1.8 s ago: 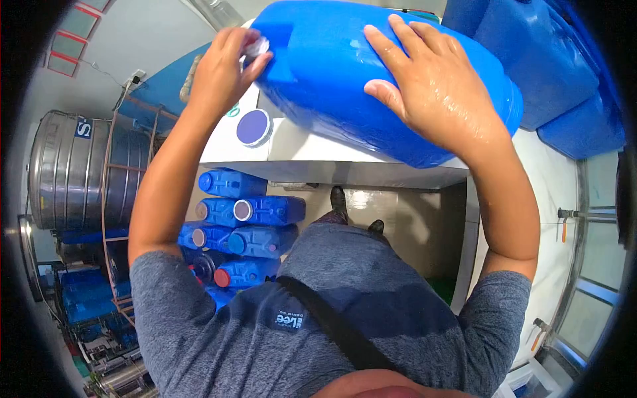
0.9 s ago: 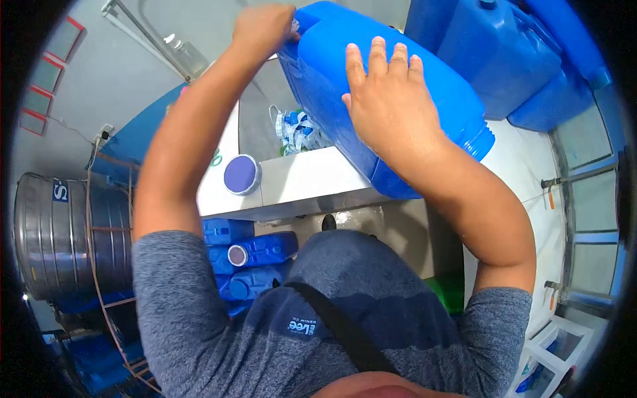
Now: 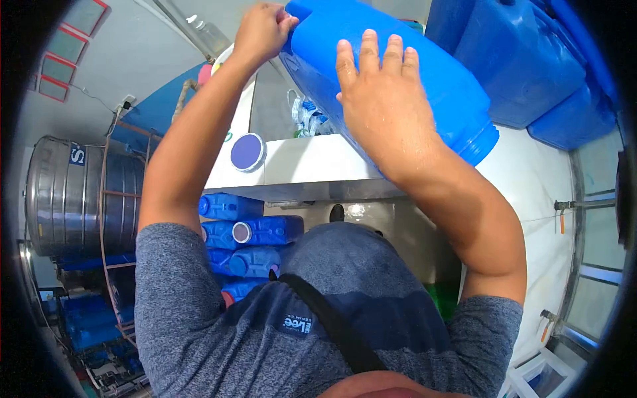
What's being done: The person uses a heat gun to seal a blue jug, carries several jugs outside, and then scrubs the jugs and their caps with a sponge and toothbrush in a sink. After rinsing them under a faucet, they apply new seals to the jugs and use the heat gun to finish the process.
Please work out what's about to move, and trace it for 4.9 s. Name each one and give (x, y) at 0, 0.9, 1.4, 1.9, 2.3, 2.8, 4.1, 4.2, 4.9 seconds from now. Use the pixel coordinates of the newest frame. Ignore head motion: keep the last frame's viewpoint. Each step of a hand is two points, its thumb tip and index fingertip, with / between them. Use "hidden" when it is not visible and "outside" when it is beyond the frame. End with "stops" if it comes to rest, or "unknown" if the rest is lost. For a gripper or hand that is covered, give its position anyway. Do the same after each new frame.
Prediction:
blue water jug with red spigot: (383, 85) (339, 73) (325, 84) (327, 75) (329, 67) (340, 68) (357, 85) (356, 85) (341, 85)
pink and white toothbrush: hidden hidden (235, 67) (244, 68) (240, 34) (364, 6) hidden hidden outside
clear plastic seal wrapper: (288, 18) (261, 47) hidden hidden hidden hidden hidden hidden hidden
left hand: (294, 20)/(281, 18) (261, 51)/(260, 43) (221, 129)/(220, 114) (247, 57)/(235, 64) (240, 42)/(240, 48) (371, 6)/(376, 5) outside unknown
right hand: (359, 80)/(351, 39) (389, 100)/(377, 49) (388, 77)/(402, 33) (370, 26)/(401, 27) (375, 30)/(403, 26) (378, 35)/(410, 35) outside unknown

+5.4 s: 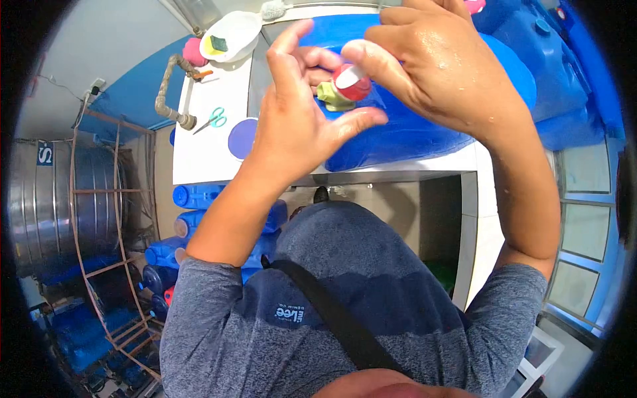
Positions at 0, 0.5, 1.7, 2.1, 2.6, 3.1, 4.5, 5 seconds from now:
blue water jug with red spigot: (418, 114) (398, 104) (434, 135) (464, 137) (452, 119) (463, 127) (454, 121) (447, 82)
pink and white toothbrush: (360, 70) hidden (523, 168) (502, 141) (512, 146) (523, 167) (447, 167) (461, 152)
left hand: (372, 111)/(311, 30) (370, 112)/(272, 22) (479, 122)/(487, 115) (510, 150)/(512, 126) (505, 136)/(510, 112) (505, 141)/(522, 119) (486, 157)/(502, 135) (369, 158)/(395, 154)
right hand: (386, 44)/(408, 49) (336, 28)/(360, 18) (524, 165)/(526, 162) (503, 139)/(521, 136) (498, 143)/(518, 147) (499, 148)/(511, 156) (439, 175)/(434, 163) (448, 146)/(451, 149)

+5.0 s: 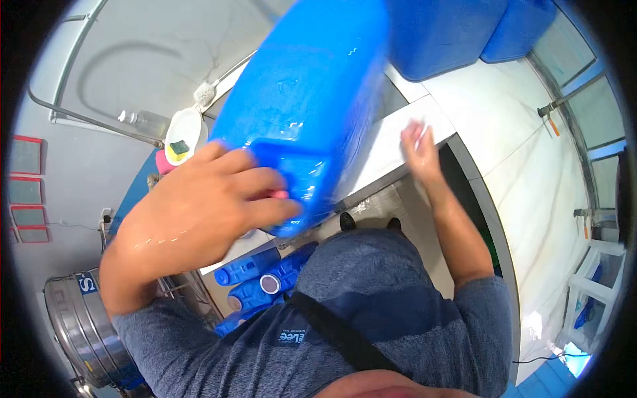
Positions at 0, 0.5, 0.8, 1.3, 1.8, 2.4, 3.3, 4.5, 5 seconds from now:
blue water jug with red spigot: (304, 109) (296, 89) (308, 95) (287, 94) (290, 93) (218, 87) (221, 80) (236, 80) (232, 83)
pink and white toothbrush: (420, 129) (383, 53) (329, 44) (269, 42) (247, 37) hidden hidden outside outside
small blue screw cap: hidden (391, 141) (358, 133) (310, 125) (273, 120) (200, 48) (202, 28) (189, 17) (187, 19)
left hand: (263, 232)/(286, 215) (219, 65)/(224, 65) (295, 49)/(269, 27) (261, 65)/(251, 69) (278, 75)/(272, 69) (197, 153)/(209, 146) (193, 157)/(214, 146) (191, 154)/(217, 145) (188, 151)/(217, 142)
right hand: (401, 134)/(411, 132) (354, 79)/(376, 70) (298, 78)/(304, 67) (241, 45)/(250, 48) (254, 44)/(247, 45) (194, 17)/(194, 9) (195, 1)/outside outside outside/(216, 0)

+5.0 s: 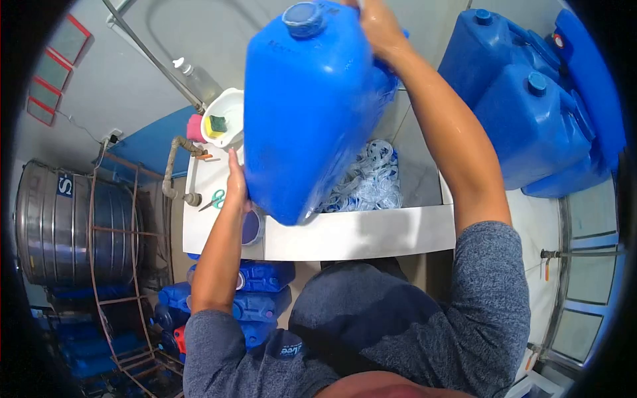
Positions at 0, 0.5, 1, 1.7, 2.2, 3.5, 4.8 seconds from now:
blue water jug with red spigot: (311, 114) (314, 117) (313, 115) (324, 103) (299, 101) (368, 160) outside
pink and white toothbrush: (361, 5) (361, 8) (356, 9) hidden hidden (437, 220) hidden
small blue screw cap: (303, 18) (308, 29) (302, 35) (371, 61) (429, 76) hidden hidden
left hand: (232, 148)/(261, 151) (228, 153)/(259, 153) (234, 155)/(262, 155) (225, 147)/(250, 141) (196, 143)/(208, 141) (231, 170)/(246, 116) (506, 391)/(528, 345)
right hand: (343, 11)/(344, 21) (350, 21)/(348, 28) (341, 20)/(345, 24) (353, 13)/(350, 14) (389, 79)/(383, 76) (458, 180)/(456, 165) unknown

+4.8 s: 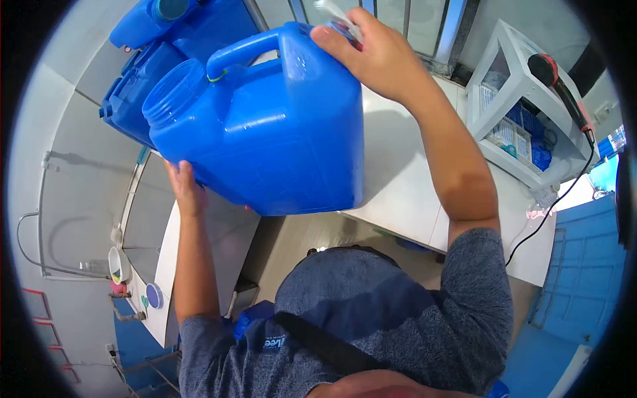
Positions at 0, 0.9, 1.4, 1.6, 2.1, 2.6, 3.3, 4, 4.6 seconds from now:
blue water jug with red spigot: (269, 124) (250, 128) (256, 133) (272, 143) (159, 182) (100, 223) (120, 214) stops
pink and white toothbrush: (346, 20) (345, 27) (344, 42) (344, 49) (181, 64) (113, 153) (100, 179) (111, 178) (105, 186)
small blue screw cap: (341, 32) (328, 57) (260, 61) (233, 65) (175, 81) (185, 150) (191, 175) stops
right hand: (329, 31)/(341, 35) (326, 62)/(345, 59) (321, 61)/(351, 53) (329, 77)/(345, 64) (164, 108)/(168, 76) (85, 178)/(86, 162) (105, 179)/(101, 179) (110, 179)/(111, 177) (106, 184)/(107, 183)

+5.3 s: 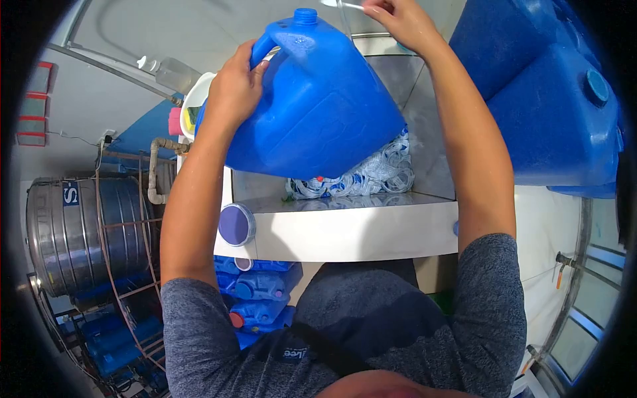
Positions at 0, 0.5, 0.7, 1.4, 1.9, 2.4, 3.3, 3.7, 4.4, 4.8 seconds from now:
blue water jug with red spigot: (309, 104) (351, 104) (370, 107) (244, 68) (300, 97) (299, 128) outside outside outside outside
pink and white toothbrush: (358, 7) (352, 4) outside outside (360, 172) (479, 168) outside (478, 394) outside outside
left hand: (266, 61)/(257, 43) (343, 57)/(342, 38) (351, 78)/(366, 70) (185, 153)/(226, 143) (148, 183)/(176, 147) (180, 196)/(167, 124) outside outside outside (329, 380)/(364, 362)
right hand: (368, 10)/(371, 9) outside (316, 0)/outside outside (376, 125)/(363, 122) (465, 152)/(454, 137) outside (477, 388)/(477, 378) outside/(479, 396) outside

